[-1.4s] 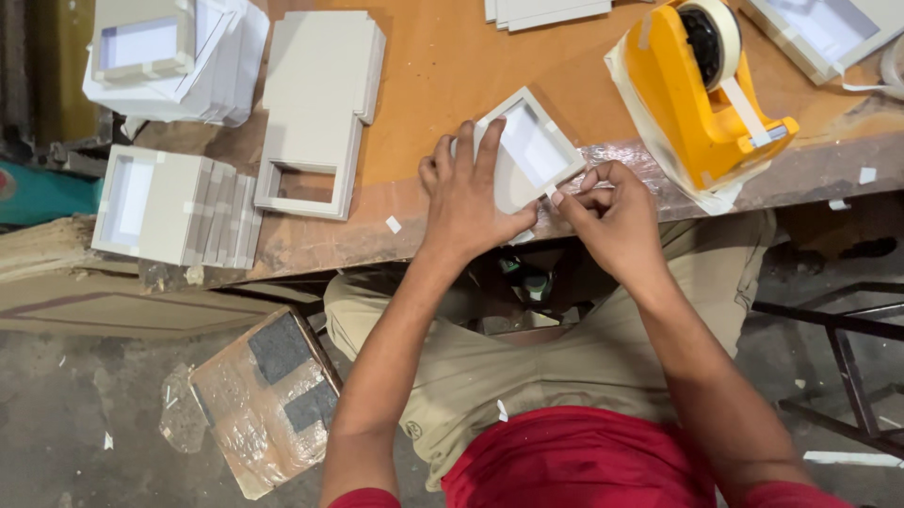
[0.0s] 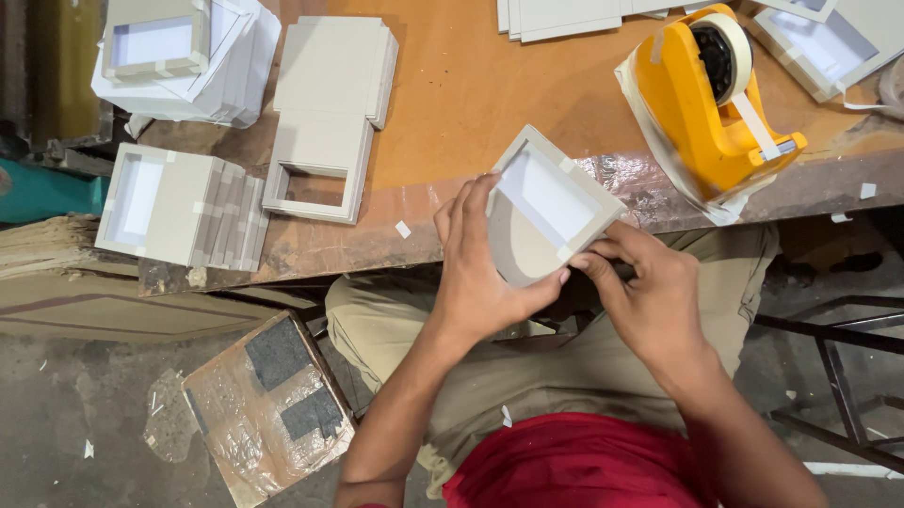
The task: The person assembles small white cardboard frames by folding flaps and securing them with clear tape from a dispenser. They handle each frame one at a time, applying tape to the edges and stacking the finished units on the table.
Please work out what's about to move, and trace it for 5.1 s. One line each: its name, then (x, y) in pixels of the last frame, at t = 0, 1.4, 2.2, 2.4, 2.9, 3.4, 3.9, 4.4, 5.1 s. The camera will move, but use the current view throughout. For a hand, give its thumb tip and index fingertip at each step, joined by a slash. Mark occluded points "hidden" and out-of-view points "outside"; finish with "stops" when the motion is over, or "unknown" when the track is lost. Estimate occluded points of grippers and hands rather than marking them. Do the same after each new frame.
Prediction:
assembled grey cardboard box with window: (548, 206) (513, 192) (526, 196) (521, 198) (521, 198) (537, 200) (552, 249) (565, 329) (132, 203)
small piece of tape: hidden (788, 160) (593, 243) (559, 243) (551, 239) (555, 245) (568, 296) (574, 403) hidden
left hand: (556, 274)/(492, 174) (514, 220)/(474, 192) (537, 254)/(515, 199) (540, 247)/(513, 199) (541, 248)/(512, 200) (525, 267)/(500, 158) (540, 324)/(473, 211) (553, 429)/(463, 283) (194, 240)/(16, 197)
right hand: (580, 258)/(598, 234) (797, 166)/(814, 157) (602, 253)/(624, 249) (564, 249)/(586, 247) (556, 238)/(578, 253) (560, 250)/(583, 253) (578, 302)/(620, 294) (599, 263)/(618, 254) (564, 286)/(579, 265)

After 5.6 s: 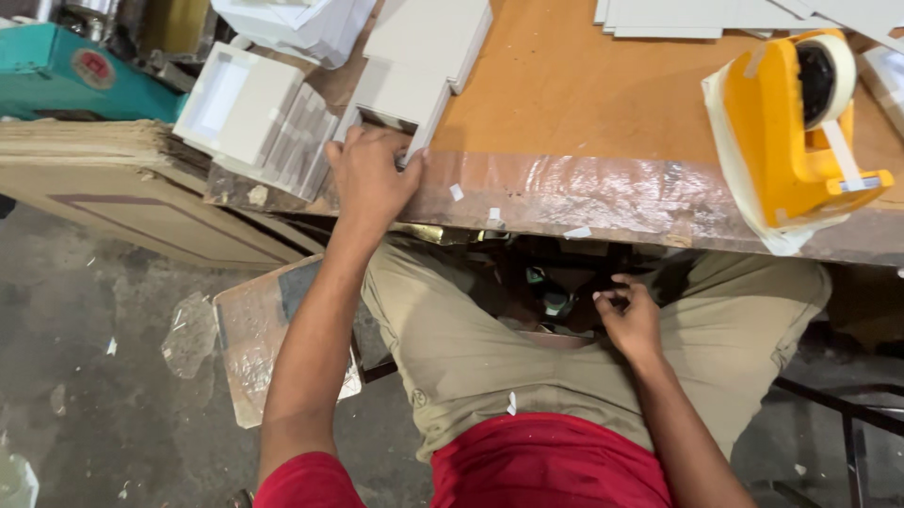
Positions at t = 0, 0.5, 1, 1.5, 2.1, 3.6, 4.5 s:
grey and white cardboard box blank with window: (415, 59) (406, 65) (528, 203) (555, 257) (571, 208) (569, 186) (588, 180)
left hand: (422, 153)/(412, 146) (414, 146)/(408, 145) (448, 273)/(445, 264) (473, 253)/(426, 157) (439, 213)/(461, 191) (597, 111)/(586, 107) (644, 75)/(616, 85)
right hand: (598, 296)/(616, 278) (600, 297)/(616, 279) (631, 276)/(595, 294) (632, 286)/(642, 269) (693, 206)/(658, 193) (643, 109)/(654, 88) (643, 58)/(638, 49)

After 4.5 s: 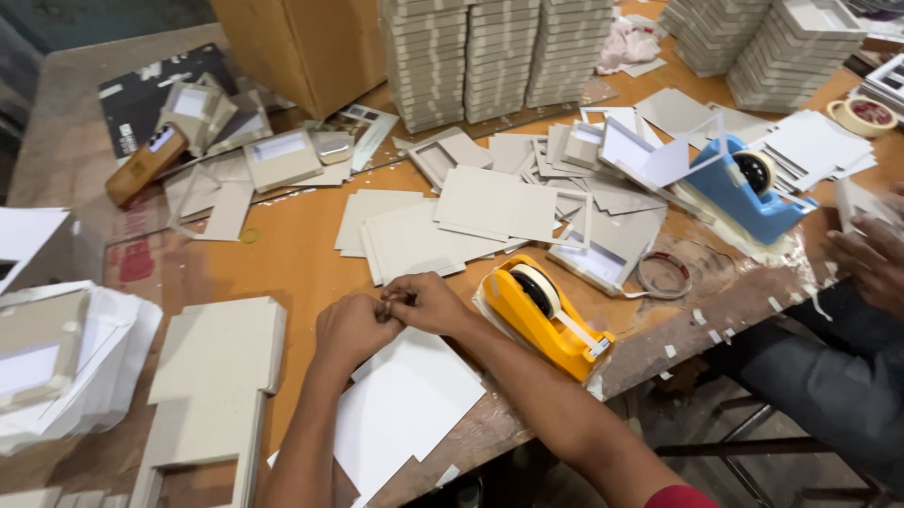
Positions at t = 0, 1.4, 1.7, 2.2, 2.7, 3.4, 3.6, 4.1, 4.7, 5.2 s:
grey and white cardboard box blank with window: (395, 405) (396, 400) (395, 404) (391, 406) (390, 405) (384, 417) (383, 418) (392, 417) (391, 418) (396, 433)
small piece of tape: hidden hidden hidden hidden hidden hidden hidden (584, 335) (611, 365) (636, 410)
left hand: (398, 320)/(381, 331) (392, 303)/(386, 298) (389, 303)/(383, 300) (386, 302)/(383, 296) (389, 312)/(385, 306) (396, 346)/(384, 348) (392, 347)/(380, 346) (396, 345)/(386, 344) (394, 346)/(383, 347) (400, 361)/(395, 353)
right hand: (392, 305)/(386, 298) (393, 293)/(392, 289) (391, 293)/(391, 289) (389, 292)/(388, 288) (389, 292)/(388, 287) (396, 286)/(393, 289) (401, 318)/(401, 314) (594, 338)/(601, 340) (619, 366)/(633, 353) (645, 412)/(656, 411)

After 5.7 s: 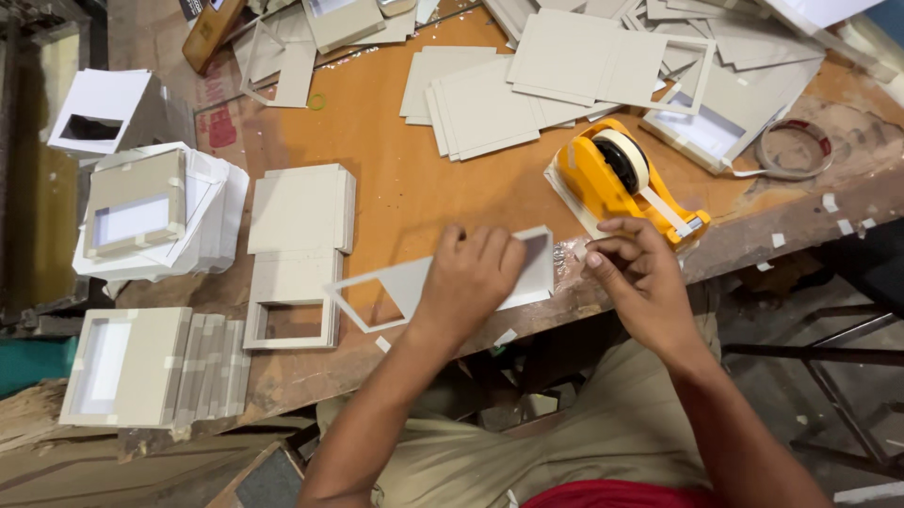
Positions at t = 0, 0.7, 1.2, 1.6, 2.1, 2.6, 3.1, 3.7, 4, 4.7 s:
grey and white cardboard box blank with window: (442, 282) (440, 301) (438, 303) (439, 303) (438, 302) (438, 303) (442, 311) (455, 320) (455, 322) (451, 342)
small piece of tape: (582, 253) (546, 272) (543, 272) (544, 275) (542, 275) (539, 279) hidden hidden hidden hidden
left hand: (511, 254)/(505, 252) (513, 297)/(505, 298) (513, 301)/(504, 301) (514, 300)/(505, 304) (513, 303)/(505, 305) (513, 300)/(505, 306) (459, 262)/(469, 255) (470, 252)/(472, 240) (479, 240)/(483, 232) (474, 248)/(485, 240)
right hand: (592, 259)/(601, 230) (549, 273)/(546, 230) (546, 273)/(545, 232) (549, 273)/(546, 233) (546, 275)/(545, 239) (543, 279)/(541, 242) (543, 230)/(555, 207) (499, 250)/(500, 234) (497, 246)/(497, 234) (488, 257)/(495, 248)

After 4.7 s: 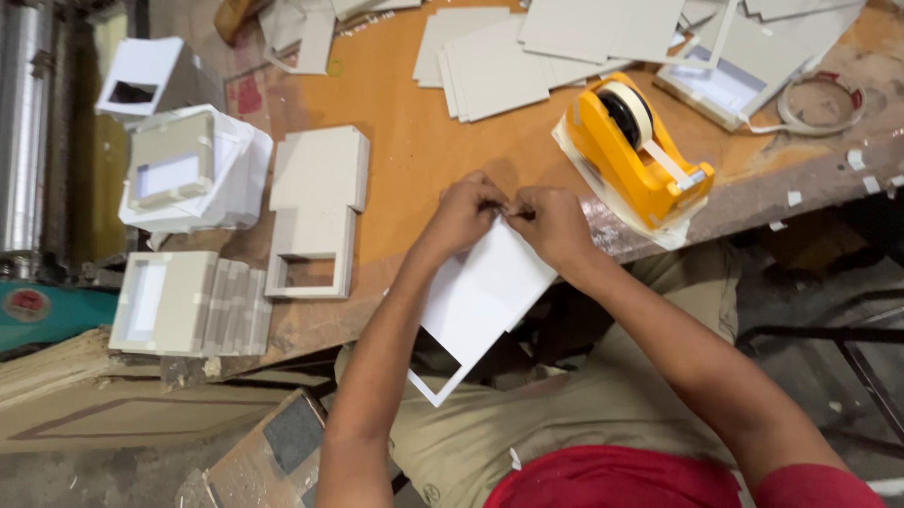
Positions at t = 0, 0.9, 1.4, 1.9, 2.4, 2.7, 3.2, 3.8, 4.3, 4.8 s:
grey and white cardboard box blank with window: (469, 302) (469, 300) (468, 301) (466, 300) (482, 291) (476, 307) (476, 314) (467, 319) (522, 304) (525, 305)
small piece of tape: hidden (684, 157) (704, 203) (643, 263) (588, 302) (567, 316) (566, 323) hidden hidden hidden
left hand: (496, 211)/(507, 204) (482, 209)/(492, 205) (481, 210)/(492, 206) (524, 251)/(538, 241) (538, 292)/(525, 302) (540, 325)/(527, 331) (541, 332)/(526, 340) (457, 259)/(462, 255) (456, 228)/(451, 234) (463, 229)/(464, 220)
right hand: (508, 220)/(516, 211) (700, 164)/(707, 163) (718, 211)/(757, 208) (650, 276)/(662, 261) (600, 300)/(598, 265) (582, 318)/(580, 278) (581, 325)/(581, 291) (572, 266)/(588, 239) (494, 238)/(489, 223) (491, 237)/(488, 226)

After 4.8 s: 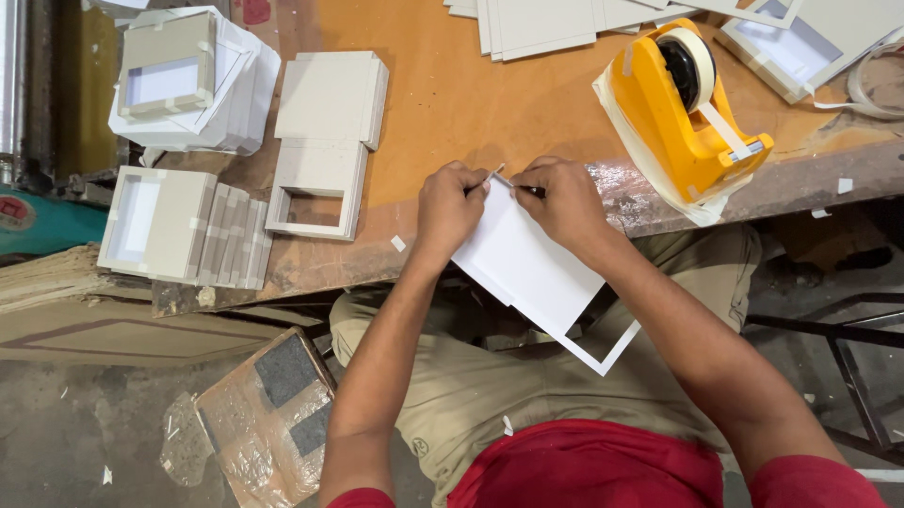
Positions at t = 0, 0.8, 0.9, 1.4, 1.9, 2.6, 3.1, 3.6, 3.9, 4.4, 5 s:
grey and white cardboard box blank with window: (544, 270) (562, 265) (560, 260) (560, 253) (560, 256) (566, 261) (555, 242) (497, 210) (504, 215) (501, 206) (506, 247)
small piece of tape: hidden hidden hidden (726, 121) (757, 156) (741, 241) (717, 209) (612, 115) (561, 173) (552, 174) (581, 185)
left hand: (486, 183)/(488, 173) (487, 190)/(495, 179) (482, 190)/(488, 178) (476, 190)/(479, 180) (475, 190)/(477, 185) (496, 204)/(513, 185) (533, 210)/(541, 186) (478, 181)/(462, 173) (479, 190)/(469, 181) (475, 185)/(455, 187) (478, 209)/(473, 199)
right hand: (516, 194)/(513, 181) (513, 197)/(510, 189) (519, 195)/(523, 185) (733, 120)/(743, 134) (770, 158)/(809, 144) (730, 255)/(744, 250) (665, 250)/(674, 234) (578, 162)/(594, 138) (550, 203)/(553, 190) (543, 201)/(542, 189) (595, 184)/(611, 146)

